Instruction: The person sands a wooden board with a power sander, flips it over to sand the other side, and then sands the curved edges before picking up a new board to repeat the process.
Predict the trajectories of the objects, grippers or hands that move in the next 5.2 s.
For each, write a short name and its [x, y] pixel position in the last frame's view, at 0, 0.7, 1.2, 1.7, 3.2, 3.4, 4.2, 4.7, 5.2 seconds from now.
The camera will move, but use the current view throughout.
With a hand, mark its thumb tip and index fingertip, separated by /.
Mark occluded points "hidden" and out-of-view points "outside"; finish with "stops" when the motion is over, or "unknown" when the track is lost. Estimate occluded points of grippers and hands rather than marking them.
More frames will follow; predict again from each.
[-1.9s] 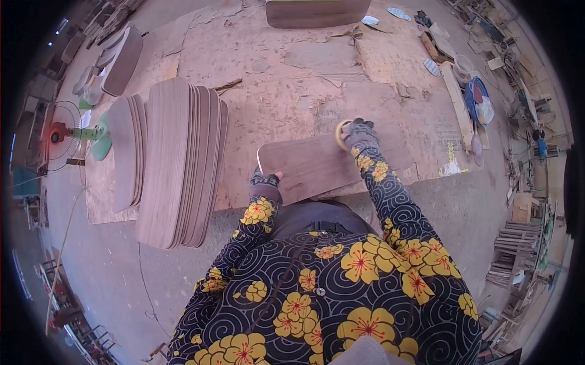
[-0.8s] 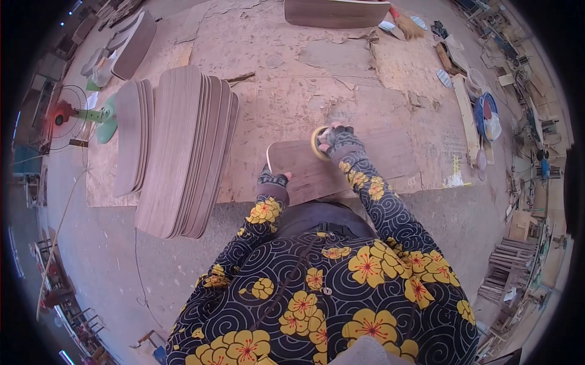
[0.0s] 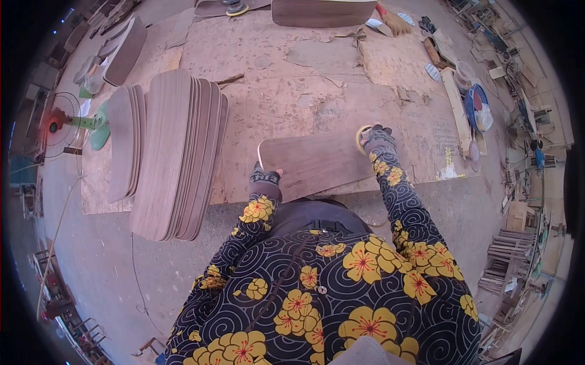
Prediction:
power sander with yellow pad: [368, 139] [367, 137] [357, 141] [349, 147] [326, 143] [361, 135] [296, 142] [302, 136] [320, 144]
left hand: [280, 170]/[269, 161] [281, 172]/[269, 163] [283, 171]/[271, 161] [283, 171]/[271, 161] [279, 155]/[271, 157] [284, 164]/[271, 160] [287, 175]/[276, 164] [284, 173]/[275, 163] [286, 169]/[276, 160]
right hand: [364, 142]/[376, 127] [363, 138]/[374, 126] [355, 146]/[366, 128] [347, 151]/[358, 135] [326, 148]/[336, 129] [355, 132]/[363, 126] [296, 144]/[307, 122] [298, 141]/[308, 120] [317, 147]/[328, 128]

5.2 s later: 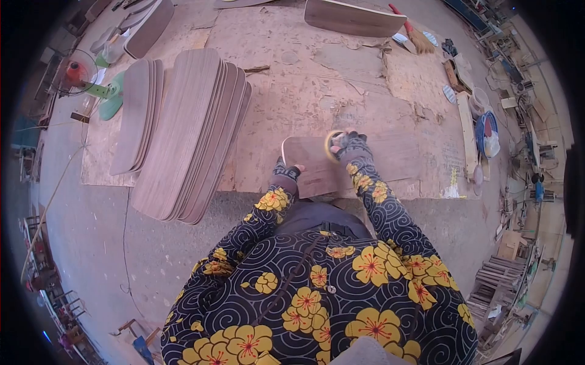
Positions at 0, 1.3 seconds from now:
right hand: [335, 148]/[347, 131] [346, 158]/[352, 144]

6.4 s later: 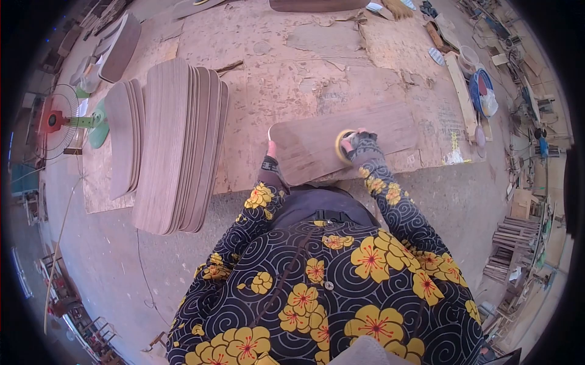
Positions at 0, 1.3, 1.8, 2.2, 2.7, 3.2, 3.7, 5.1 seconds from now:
power sander with yellow pad: [348, 146] [337, 156] [337, 151] [376, 140] [387, 127] [398, 109] [393, 105] [394, 118]
right hand: [341, 146]/[354, 132] [335, 158]/[349, 142] [335, 150]/[347, 137] [372, 139]/[382, 129] [386, 126]/[396, 116] [393, 105]/[403, 99] [388, 100]/[397, 94] [392, 114]/[398, 107]

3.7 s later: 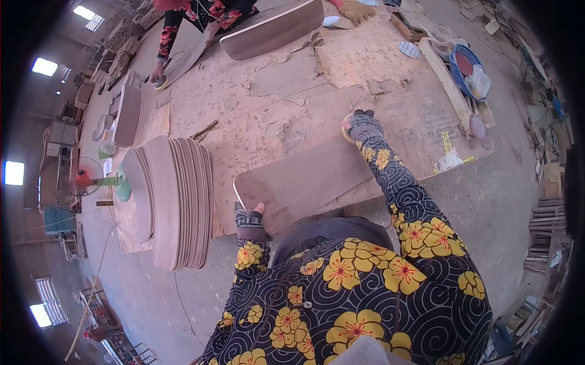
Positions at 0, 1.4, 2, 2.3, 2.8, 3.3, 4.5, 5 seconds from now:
long curved wooden board: [303, 181] [302, 181] [302, 178] [304, 173] [312, 168] [304, 175] [297, 179] hidden
power sander with yellow pad: [354, 127] [353, 142] [365, 148] [386, 142] [385, 133] [360, 149] [376, 142] [370, 147]
left hand: [261, 204]/[245, 194] [259, 201]/[248, 192] [258, 198]/[243, 187] [256, 197]/[241, 185] [253, 191]/[240, 182] [247, 194]/[233, 186] [233, 208]/[221, 195] unknown
right hand: [345, 124]/[358, 114] [348, 140]/[357, 129] [367, 145]/[373, 135] [379, 142]/[388, 132] [379, 131]/[388, 120] [357, 150]/[363, 138] [369, 146]/[375, 129] [364, 152]/[372, 135]

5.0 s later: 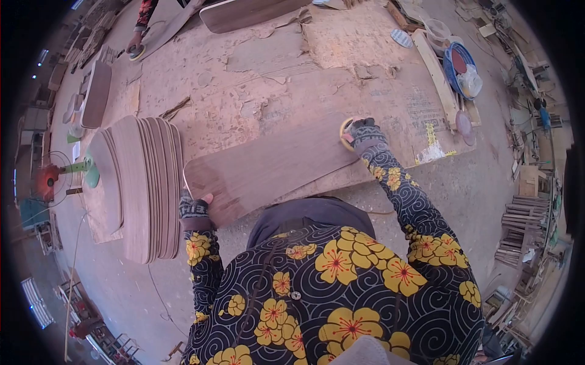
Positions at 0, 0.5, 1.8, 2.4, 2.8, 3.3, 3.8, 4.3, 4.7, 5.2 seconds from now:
power sander with yellow pad: [353, 133] [352, 135] [334, 157] [313, 155] [296, 153] [288, 145] [320, 142] [334, 134] [328, 142] [356, 141]
right hand: [346, 138]/[357, 121] [347, 141]/[354, 121] [329, 163]/[337, 144] [307, 159]/[316, 139] [293, 154]/[305, 134] [284, 144]/[292, 136] [313, 144]/[323, 132] [322, 133]/[333, 123] [320, 146]/[326, 132] [350, 142]/[359, 125]

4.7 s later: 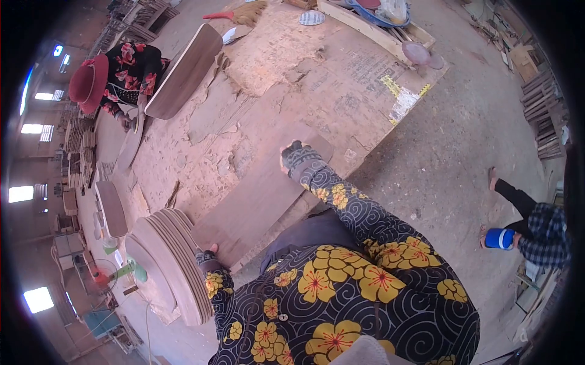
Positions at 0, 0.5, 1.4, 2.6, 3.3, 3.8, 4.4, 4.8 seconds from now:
long curved wooden board: [261, 199] [243, 211] [244, 216] [244, 216] [241, 218] [241, 217] [251, 207] [256, 207]
power sander with yellow pad: [292, 159] [316, 142] [310, 148] [289, 137] [275, 150] [283, 140] [255, 207] [302, 144]
left hand: [216, 242]/[201, 241] [198, 255]/[185, 246] [202, 257]/[186, 248] [204, 256]/[190, 249] [206, 255]/[189, 247] [206, 255]/[190, 246] [213, 250]/[201, 243] [220, 248]/[214, 244]
right hand: [287, 167]/[285, 151] [311, 146]/[311, 126] [308, 154]/[306, 137] [285, 141]/[284, 125] [271, 154]/[267, 136] [277, 145]/[275, 126] [256, 208]/[253, 191] [295, 152]/[298, 134]

